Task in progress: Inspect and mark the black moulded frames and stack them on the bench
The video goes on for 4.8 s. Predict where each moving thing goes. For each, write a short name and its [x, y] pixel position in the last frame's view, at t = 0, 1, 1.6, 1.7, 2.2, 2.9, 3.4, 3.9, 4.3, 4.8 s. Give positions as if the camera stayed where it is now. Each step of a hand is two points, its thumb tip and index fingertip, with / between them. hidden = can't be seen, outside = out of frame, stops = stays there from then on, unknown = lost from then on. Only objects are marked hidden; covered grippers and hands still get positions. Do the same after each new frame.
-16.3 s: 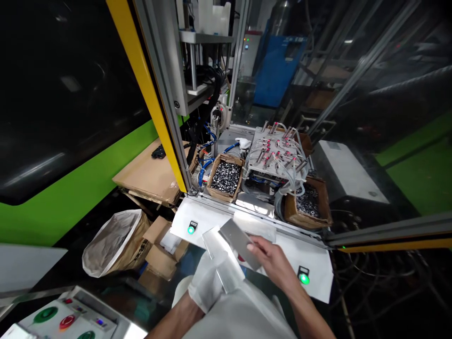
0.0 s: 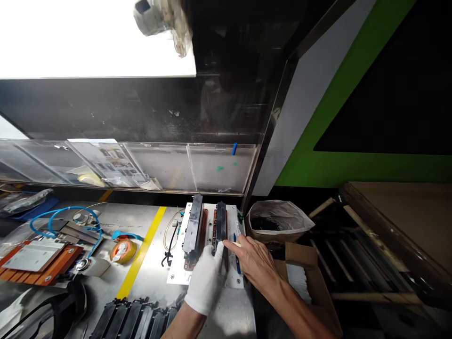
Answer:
black moulded frame with metal panel: [193, 228] [193, 228] [193, 228] [193, 228] [191, 234] [193, 229] [181, 213] outside [212, 330] [211, 324]
slim metal trimming knife: [237, 245] hidden [254, 223] [257, 281] outside outside outside outside outside hidden
left hand: [215, 259]/[221, 241] [223, 234]/[219, 218] [223, 230]/[222, 211] [227, 237]/[222, 221] [200, 241]/[179, 219] [197, 243]/[186, 220] [183, 238]/[173, 221] outside outside/[206, 319] outside/[212, 327]
right hand: [242, 249]/[225, 244] [239, 226]/[224, 219] [255, 232]/[253, 220] [255, 266]/[253, 261] outside/[247, 335] outside outside outside/[268, 330] outside/[228, 330] outside/[214, 326]

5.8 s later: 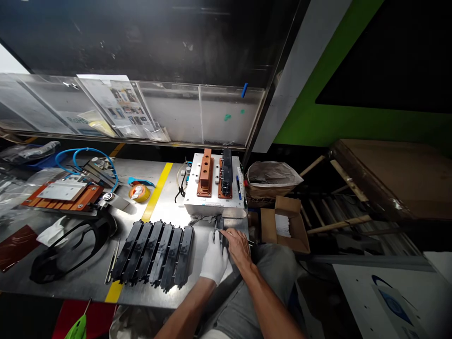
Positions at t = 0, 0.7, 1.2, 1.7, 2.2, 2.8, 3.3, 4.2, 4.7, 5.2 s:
black moulded frame with metal panel: [218, 232] [218, 232] [217, 229] [218, 238] [218, 240] [219, 238] [225, 241] [217, 241] [216, 242] [208, 261]
slim metal trimming knife: hidden hidden hidden hidden hidden hidden hidden [240, 243] [224, 237] [224, 237]
left hand: [226, 249]/[221, 234] [227, 258]/[220, 245] [226, 249]/[221, 234] [216, 272]/[221, 256] [216, 272]/[219, 255] [217, 270]/[219, 253] [213, 271]/[218, 253] [218, 271]/[219, 250] [224, 264]/[220, 251] unknown
right hand: [231, 237]/[220, 230] [231, 237]/[220, 232] [232, 235]/[220, 226] [233, 263]/[218, 256] [233, 262]/[219, 255] [233, 259]/[219, 251] [235, 263]/[221, 256] [241, 248]/[236, 235] [237, 231]/[237, 229] [240, 190]/[241, 181]

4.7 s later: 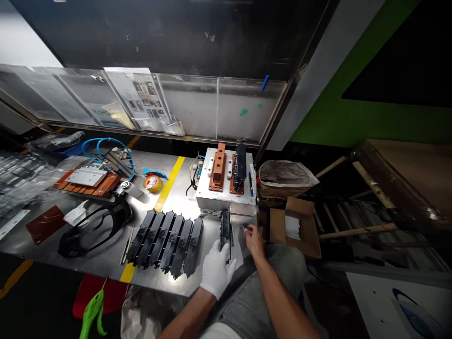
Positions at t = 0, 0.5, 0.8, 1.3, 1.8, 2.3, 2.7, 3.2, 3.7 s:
black moulded frame with metal panel: [225, 235] [218, 252] [212, 268] [240, 292] [248, 310] [255, 316] [262, 323] [257, 315] [239, 262]
blue marker pen: [251, 185] [250, 178] [275, 191] [307, 261] [317, 275] [323, 278] [322, 276] [351, 301] outside
right hand: [247, 227]/[246, 225] [252, 185]/[253, 177] [269, 197]/[269, 189] [334, 263]/[302, 251] [324, 266]/[294, 256] [304, 264]/[296, 270] [298, 262]/[289, 267] [321, 276]/[308, 270] outside

